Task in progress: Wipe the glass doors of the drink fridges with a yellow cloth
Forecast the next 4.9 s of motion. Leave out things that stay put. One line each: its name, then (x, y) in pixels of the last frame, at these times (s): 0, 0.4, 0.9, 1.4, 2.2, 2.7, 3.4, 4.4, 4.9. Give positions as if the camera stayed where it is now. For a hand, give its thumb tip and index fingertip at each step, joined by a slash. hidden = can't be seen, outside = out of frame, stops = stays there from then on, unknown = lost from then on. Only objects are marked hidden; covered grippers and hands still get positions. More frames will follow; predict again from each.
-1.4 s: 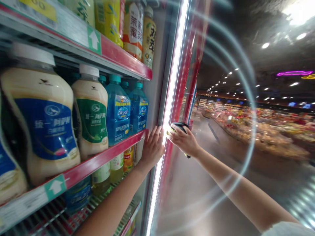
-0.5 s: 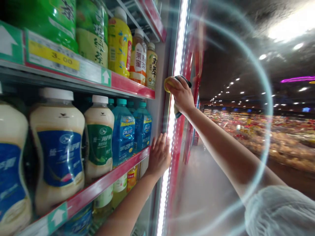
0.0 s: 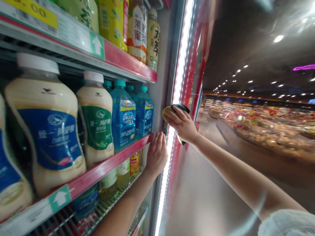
yellow and black cloth: (175, 113) (174, 135) (178, 144) (189, 122) (217, 134) (230, 133) (253, 153) (312, 164) outside
glass fridge door with LED strips: (236, 125) (233, 134) (239, 130) (245, 130) (258, 134) (259, 138) (260, 139) (257, 128) (256, 123)
left hand: (165, 148)/(165, 134) (162, 153)/(162, 140) (162, 152)/(164, 138) (167, 147)/(171, 134) (178, 148)/(185, 134) (194, 147)/(200, 133) (205, 150)/(215, 136) (233, 153)/(250, 141) (257, 158)/(288, 151)
right hand: (170, 123)/(162, 117) (171, 144)/(161, 139) (174, 152)/(165, 149) (179, 132)/(172, 123) (205, 140)/(198, 130) (220, 141)/(215, 130) (238, 155)/(229, 146) (292, 165)/(300, 150) (313, 174)/outside

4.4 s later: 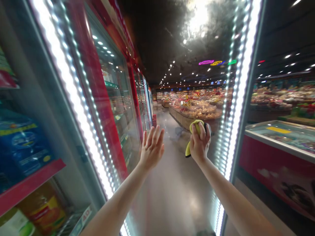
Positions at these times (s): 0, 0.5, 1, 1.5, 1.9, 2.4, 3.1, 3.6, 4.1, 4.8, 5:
yellow and black cloth: (198, 130) (207, 134) (214, 129) (215, 120) (222, 109) (221, 134) (221, 128) (209, 141) (203, 143) (203, 135) (181, 147)
glass fridge door with LED strips: (167, 118) (167, 114) (171, 114) (172, 110) (173, 110) (176, 112) (176, 110) (172, 112) (168, 113) (163, 117) (164, 118)
left hand: (161, 144)/(163, 131) (176, 140)/(184, 129) (186, 140)/(195, 129) (189, 140)/(198, 130) (191, 142)/(201, 132) (193, 147)/(201, 136) (191, 149)/(199, 138) (188, 150)/(195, 139) (179, 153)/(186, 142) (166, 158)/(173, 148) (162, 160)/(168, 150)
right hand: (192, 136)/(191, 125) (202, 135)/(202, 125) (210, 131)/(210, 121) (212, 122)/(211, 112) (220, 111)/(219, 101) (218, 135)/(218, 127) (218, 131)/(218, 123) (207, 143)/(205, 135) (201, 144)/(196, 138) (199, 139)/(199, 131) (179, 152)/(173, 146)

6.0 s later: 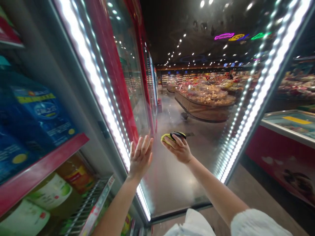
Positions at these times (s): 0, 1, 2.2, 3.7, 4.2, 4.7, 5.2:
yellow and black cloth: (173, 138) (156, 150) (155, 147) (206, 147) (206, 148) (213, 143) (221, 137)
glass fridge door with LED strips: (182, 102) (183, 104) (180, 108) (183, 99) (181, 100) (181, 101) (184, 97)
left hand: (150, 152)/(153, 140) (135, 166)/(134, 153) (130, 176)/(131, 161) (171, 157)/(180, 146) (180, 156)/(189, 146) (189, 158)/(199, 150) (197, 155)/(207, 146)
right hand: (170, 147)/(161, 145) (154, 160)/(143, 160) (153, 159)/(144, 155) (202, 149)/(205, 140) (206, 148)/(209, 139) (214, 141)/(221, 133) (220, 138)/(223, 129)

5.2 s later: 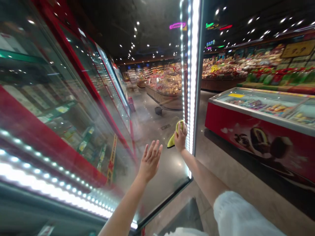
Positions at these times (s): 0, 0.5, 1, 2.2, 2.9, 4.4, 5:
yellow and black cloth: (178, 131) (181, 121) (175, 113) (183, 131) (173, 142) (131, 170) (115, 188)
glass fridge door with LED strips: (128, 102) (141, 99) (143, 100) (147, 118) (143, 117) (130, 124) (131, 133)
left hand: (156, 159)/(162, 147) (163, 154)/(168, 141) (164, 150)/(167, 137) (161, 155)/(164, 143) (157, 164)/(158, 150) (115, 218)/(110, 201) (109, 218)/(105, 205)
right hand: (177, 132)/(178, 123) (179, 127)/(175, 119) (173, 119)/(168, 113) (182, 132)/(179, 126) (174, 146)/(167, 142) (131, 177)/(121, 174) (117, 198)/(106, 203)

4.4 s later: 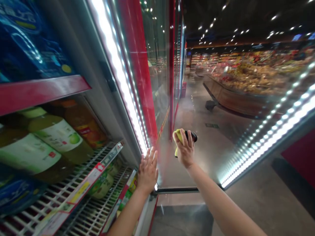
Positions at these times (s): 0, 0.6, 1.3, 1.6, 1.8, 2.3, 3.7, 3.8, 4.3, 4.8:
yellow and black cloth: (183, 138) (165, 143) (172, 148) (162, 142) (163, 143) (160, 138) (160, 147) (159, 148) (139, 124) (142, 133)
glass fridge door with LED strips: (204, 88) (199, 99) (206, 141) (220, 136) (221, 137) (217, 141) (215, 148) (215, 146) (210, 139) (205, 143)
left hand: (155, 167)/(157, 151) (151, 162)/(152, 150) (154, 157)/(154, 148) (153, 162)/(156, 153) (153, 164)/(157, 156) (153, 164)/(156, 155) (148, 160)/(147, 152) (148, 159)/(148, 151) (144, 157)/(146, 150) (146, 160)/(145, 156)
right hand: (179, 144)/(173, 135) (163, 152)/(155, 149) (169, 152)/(162, 151) (160, 147)/(153, 145) (158, 148)/(152, 145) (155, 145)/(150, 139) (156, 153)/(149, 152) (154, 149)/(146, 148) (135, 128)/(123, 124) (139, 138)/(130, 135)

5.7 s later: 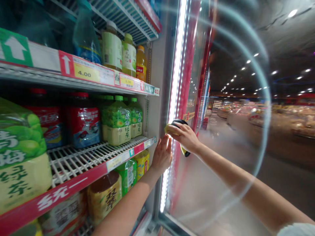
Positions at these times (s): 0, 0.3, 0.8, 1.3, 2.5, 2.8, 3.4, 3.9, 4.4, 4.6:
yellow and black cloth: (177, 130) (184, 109) (184, 122) (199, 134) (257, 113) (253, 125) (300, 103) outside outside outside
glass fridge door with LED strips: (239, 105) (242, 104) (246, 105) (262, 102) (278, 103) (273, 103) (273, 99) (268, 102) (274, 98) (275, 95)
left hand: (167, 152)/(172, 137) (172, 142)/(174, 129) (169, 141)/(171, 127) (176, 138)/(180, 123) (214, 137)/(222, 120) (221, 138)/(232, 121) (240, 140)/(260, 124) (262, 147)/(287, 130) (281, 145)/(310, 129) (290, 150)/outside
right hand: (173, 134)/(166, 132) (177, 113)/(173, 111) (178, 129)/(172, 125) (193, 138)/(185, 131) (242, 121)/(238, 108) (241, 131)/(233, 120) (280, 111)/(276, 97) (310, 136)/(305, 122) outside outside

